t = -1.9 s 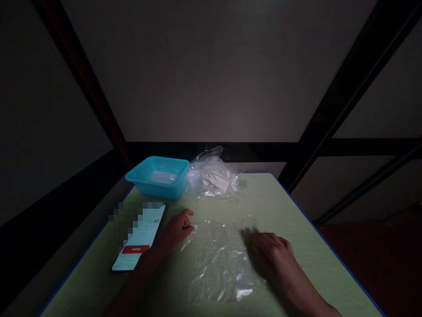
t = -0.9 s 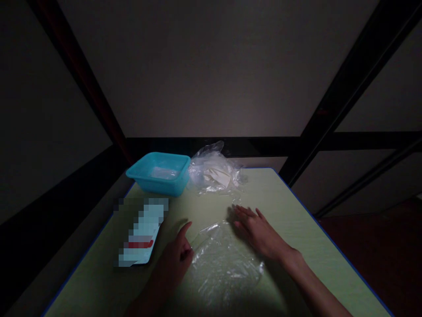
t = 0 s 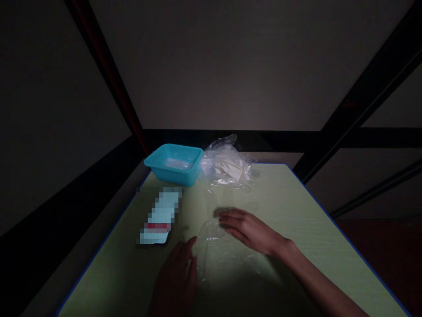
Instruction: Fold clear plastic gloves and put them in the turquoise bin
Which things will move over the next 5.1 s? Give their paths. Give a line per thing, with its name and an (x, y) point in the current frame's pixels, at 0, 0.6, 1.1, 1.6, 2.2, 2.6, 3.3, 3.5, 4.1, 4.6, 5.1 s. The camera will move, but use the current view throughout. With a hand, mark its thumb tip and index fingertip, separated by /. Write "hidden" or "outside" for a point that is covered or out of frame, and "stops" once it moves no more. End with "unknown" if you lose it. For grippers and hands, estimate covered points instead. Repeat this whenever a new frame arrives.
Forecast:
clear plastic glove: (226, 236) (226, 236) (226, 236) (226, 236) (226, 236) (230, 237) (231, 230) (231, 228) (229, 225) (231, 225) (229, 219)
left hand: (194, 259)/(199, 238) (219, 261)/(226, 229) (216, 254)/(225, 228) (217, 258)/(229, 235) (209, 248)/(220, 235) (203, 273)/(212, 255) (206, 253)/(218, 244) (208, 252)/(220, 245) (205, 256)/(217, 255) (215, 235)/(217, 241) (218, 217)/(213, 224)
right hand: (225, 230)/(215, 223) (250, 295)/(236, 241) (246, 244)/(243, 214) (245, 205)/(241, 191) (256, 275)/(247, 262) (265, 284)/(260, 292) (276, 288)/(266, 279) (270, 292)/(253, 250) (257, 253)/(243, 246) (256, 239)/(251, 245) (248, 225)/(258, 233)

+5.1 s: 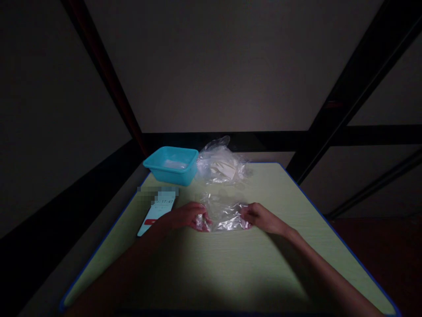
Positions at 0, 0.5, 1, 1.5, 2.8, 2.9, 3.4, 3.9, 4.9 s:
clear plastic glove: (224, 215) (222, 211) (223, 210) (223, 212) (223, 210) (223, 209) (225, 222) (227, 223) (230, 219)
left hand: (211, 211)/(207, 219) (211, 209)/(206, 207) (200, 227)/(195, 201) (200, 225)/(197, 199) (204, 239)/(212, 229) (203, 239)/(211, 228) (187, 219)/(199, 216) (205, 248)/(210, 230) (208, 249)/(219, 235)
right hand: (239, 218)/(247, 225) (240, 213)/(241, 209) (247, 216)/(246, 202) (249, 217)/(247, 201) (248, 221)/(234, 219) (248, 220)/(236, 219) (238, 257)/(234, 260) (235, 266)/(229, 258) (229, 257)/(216, 245)

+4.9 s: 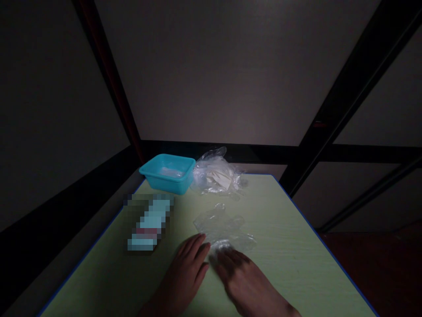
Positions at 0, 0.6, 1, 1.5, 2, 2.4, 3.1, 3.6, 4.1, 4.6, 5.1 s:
clear plastic glove: (224, 231) (224, 233) (223, 233) (222, 232) (220, 241) (238, 266) (216, 250) (219, 261) (223, 248) stops
left hand: (200, 262)/(212, 247) (202, 266)/(214, 248) (207, 270)/(215, 249) (205, 257)/(215, 252) (195, 246)/(205, 238) (206, 258)/(205, 269) (195, 246)/(187, 240) (194, 271)/(189, 245) (186, 272)/(204, 259) (184, 286)/(201, 258) (198, 265)/(202, 273)
right hand: (222, 272)/(209, 258) (220, 270)/(215, 271) (216, 273)/(214, 275) (223, 271)/(217, 260) (233, 265)/(223, 268) (252, 234)/(260, 248) (231, 226)/(227, 210) (224, 224)/(216, 216) (204, 296)/(205, 293) (209, 288)/(202, 284) (220, 295)/(218, 272)

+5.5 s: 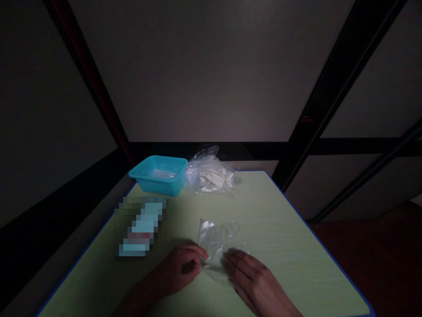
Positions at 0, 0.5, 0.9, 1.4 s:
clear plastic glove: (220, 247) (217, 239) stops
left hand: (196, 269)/(198, 274) (206, 238)/(201, 237) (207, 230)/(203, 227) (201, 224)/(201, 211)
right hand: (234, 278)/(221, 266) (233, 241)/(235, 258) (236, 235)/(232, 233) (244, 239)/(234, 229)

